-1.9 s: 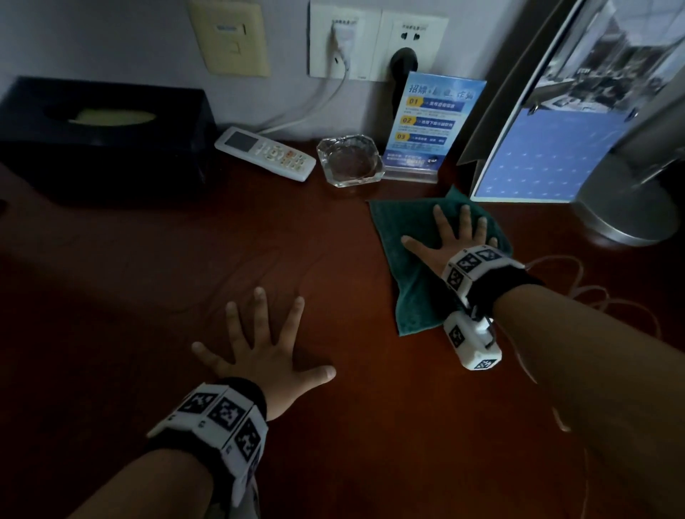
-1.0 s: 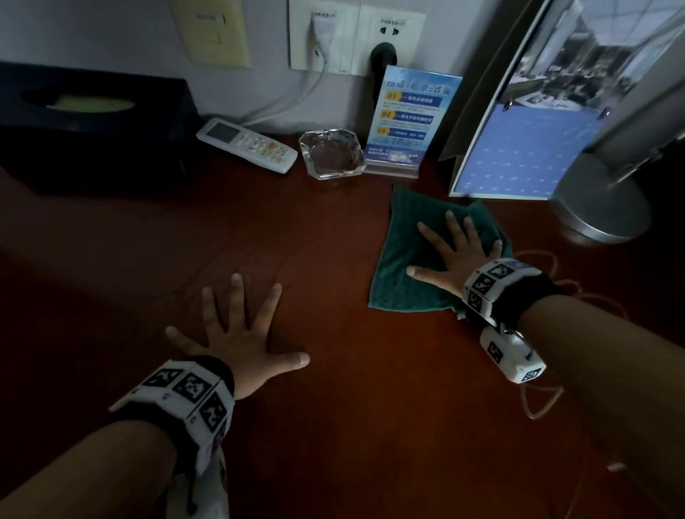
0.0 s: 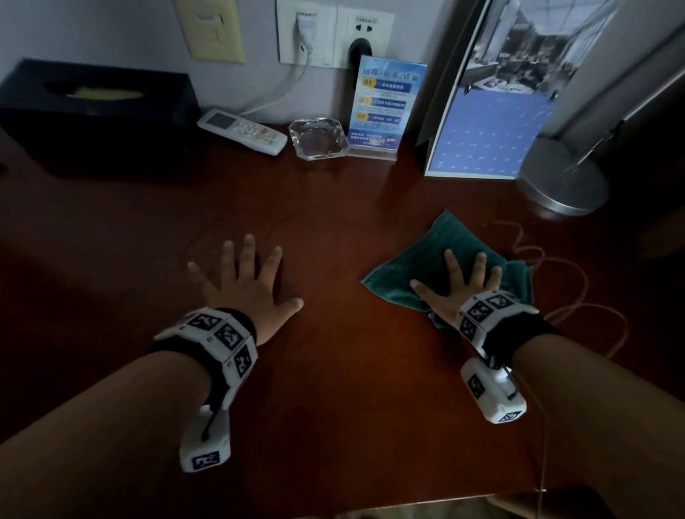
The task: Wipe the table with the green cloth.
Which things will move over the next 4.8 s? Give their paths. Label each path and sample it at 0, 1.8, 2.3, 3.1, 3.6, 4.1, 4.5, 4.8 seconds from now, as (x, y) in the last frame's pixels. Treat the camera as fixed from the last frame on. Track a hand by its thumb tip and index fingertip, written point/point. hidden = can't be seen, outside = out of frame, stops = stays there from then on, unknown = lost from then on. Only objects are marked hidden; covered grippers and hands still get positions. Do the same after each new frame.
green cloth: (449, 273) (493, 395) (503, 435) (522, 440) (497, 383) (479, 346) (468, 312) (469, 312)
left hand: (306, 299)/(278, 246) (381, 339)/(359, 288) (382, 339)/(360, 287) (418, 302)/(387, 256) (419, 302)/(388, 255) (418, 297)/(389, 254) stops
right hand: (407, 282)/(447, 248) (434, 401)/(466, 348) (452, 437)/(469, 402) (455, 454)/(465, 392) (431, 373)/(444, 319) (422, 316)/(438, 272) (416, 267)/(436, 235) (432, 295)/(429, 252)

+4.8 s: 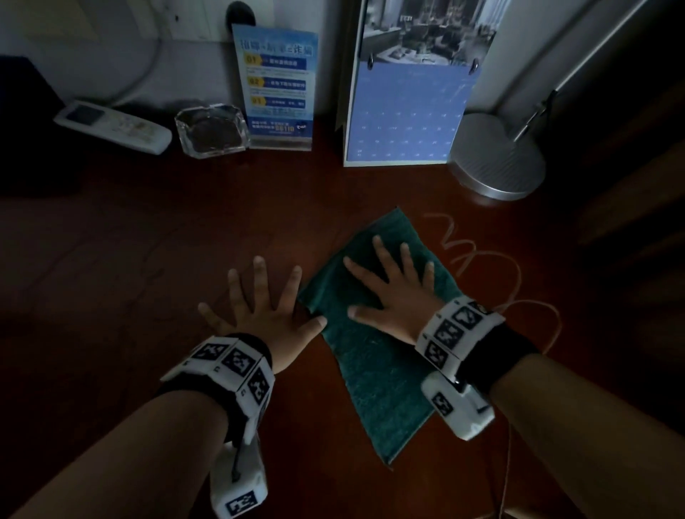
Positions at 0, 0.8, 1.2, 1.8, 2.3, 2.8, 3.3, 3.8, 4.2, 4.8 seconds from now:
green cloth: (387, 326) (381, 276) (394, 257) (414, 257) (430, 251) (464, 264) (483, 291) (503, 322) (510, 337) (536, 398)
left hand: (330, 313)/(297, 267) (328, 315)/(298, 267) (329, 316)/(299, 266) (330, 315)/(300, 265) (331, 316)/(300, 264) (333, 316)/(301, 263) (331, 314)/(299, 263) (388, 351)/(357, 295) stops
right hand: (345, 311)/(343, 259) (341, 269)/(348, 223) (358, 237)/(379, 201) (384, 276)/(382, 226) (399, 266)/(404, 223) (421, 271)/(439, 230) (435, 293)/(460, 253) (451, 326)/(476, 282) (457, 339)/(486, 296) (491, 406)/(507, 347)

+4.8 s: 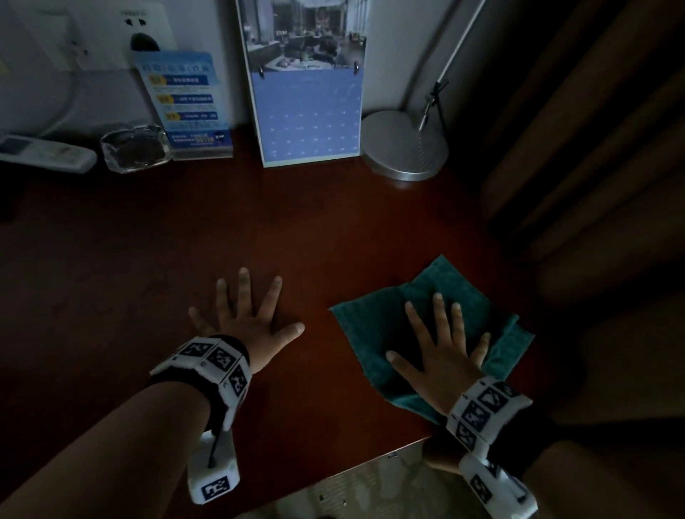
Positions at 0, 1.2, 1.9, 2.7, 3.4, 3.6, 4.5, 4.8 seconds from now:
green cloth: (430, 337) (482, 353) (480, 305) (437, 244) (426, 229) (432, 223) (497, 322) (517, 358)
left hand: (305, 322)/(277, 277) (307, 323)/(278, 276) (308, 322)/(281, 275) (308, 322)/(282, 275) (308, 323)/(283, 275) (308, 324)/(282, 275) (303, 325)/(280, 273) (314, 383)/(321, 339)
right hand: (388, 348)/(409, 301) (449, 354)/(485, 308) (446, 313)/(472, 256) (387, 239)/(430, 202) (375, 227)/(402, 200) (393, 224)/(407, 203) (484, 327)/(515, 307) (508, 374)/(536, 356)

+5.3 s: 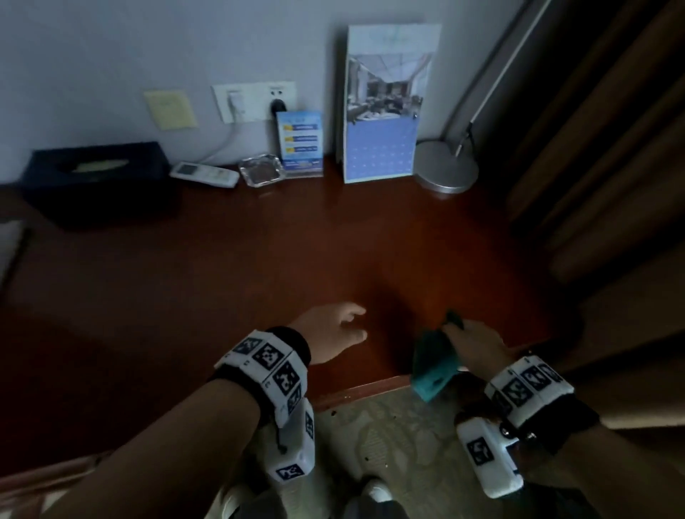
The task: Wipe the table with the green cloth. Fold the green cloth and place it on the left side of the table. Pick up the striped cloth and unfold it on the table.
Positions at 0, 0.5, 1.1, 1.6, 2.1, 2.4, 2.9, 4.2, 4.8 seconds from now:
green cloth: (436, 358) (242, 354) outside outside outside outside outside outside outside
striped cloth: (9, 248) (9, 248) (9, 248) (9, 248) (9, 248) (9, 248) (9, 248) (74, 303) (116, 335)
left hand: (369, 330)/(369, 309) (247, 317)/(232, 336) outside outside outside outside outside outside/(0, 287) (24, 294)/(33, 301)
right hand: (449, 324)/(449, 340) (260, 299)/(266, 290) outside outside outside outside outside outside (15, 312)/(5, 294)

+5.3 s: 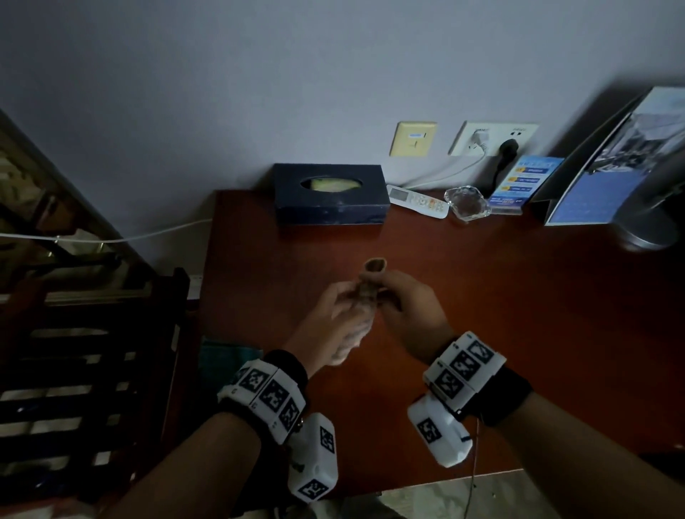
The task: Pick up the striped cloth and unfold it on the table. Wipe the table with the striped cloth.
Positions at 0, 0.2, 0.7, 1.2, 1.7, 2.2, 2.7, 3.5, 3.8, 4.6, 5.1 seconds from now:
striped cloth: (359, 312) (361, 292) (360, 256) (336, 209) (329, 289) (333, 295) (333, 277) (344, 272) (345, 265) (326, 263) (339, 322)
left hand: (369, 305)/(369, 300) (345, 306)/(345, 306) (325, 243)/(331, 235) (297, 191)/(304, 181) (287, 300)/(289, 292) (276, 326)/(261, 288) (290, 286)/(281, 254) (303, 298)/(297, 265) (275, 302)/(262, 270) (281, 313)/(259, 278) (275, 312)/(257, 277)
right hand: (384, 298)/(359, 274) (385, 274)/(368, 252) (397, 213)/(396, 210) (380, 179)/(378, 175) (354, 300)/(349, 293) (307, 303)/(303, 270) (290, 296)/(296, 259) (319, 278)/(327, 246) (313, 266)/(331, 239) (289, 267)/(296, 237) (297, 346)/(312, 309)

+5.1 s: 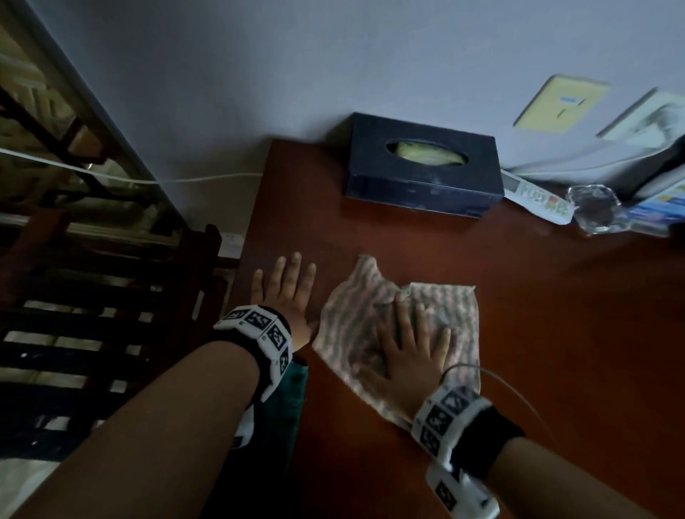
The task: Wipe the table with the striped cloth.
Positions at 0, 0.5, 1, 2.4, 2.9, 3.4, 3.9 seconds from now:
striped cloth: (401, 337) (401, 304) (397, 282) (390, 340) (375, 492) outside outside
left hand: (326, 313)/(309, 263) (325, 314)/(310, 262) (336, 316)/(311, 262) (323, 312)/(311, 261) (343, 323)/(331, 270) (375, 360)/(362, 311) (376, 360)/(363, 311)
right hand: (353, 370)/(372, 316) (357, 307)/(374, 263) (355, 296)/(378, 250) (337, 357)/(365, 298) outside/(337, 439) outside/(451, 482) outside/(468, 475)

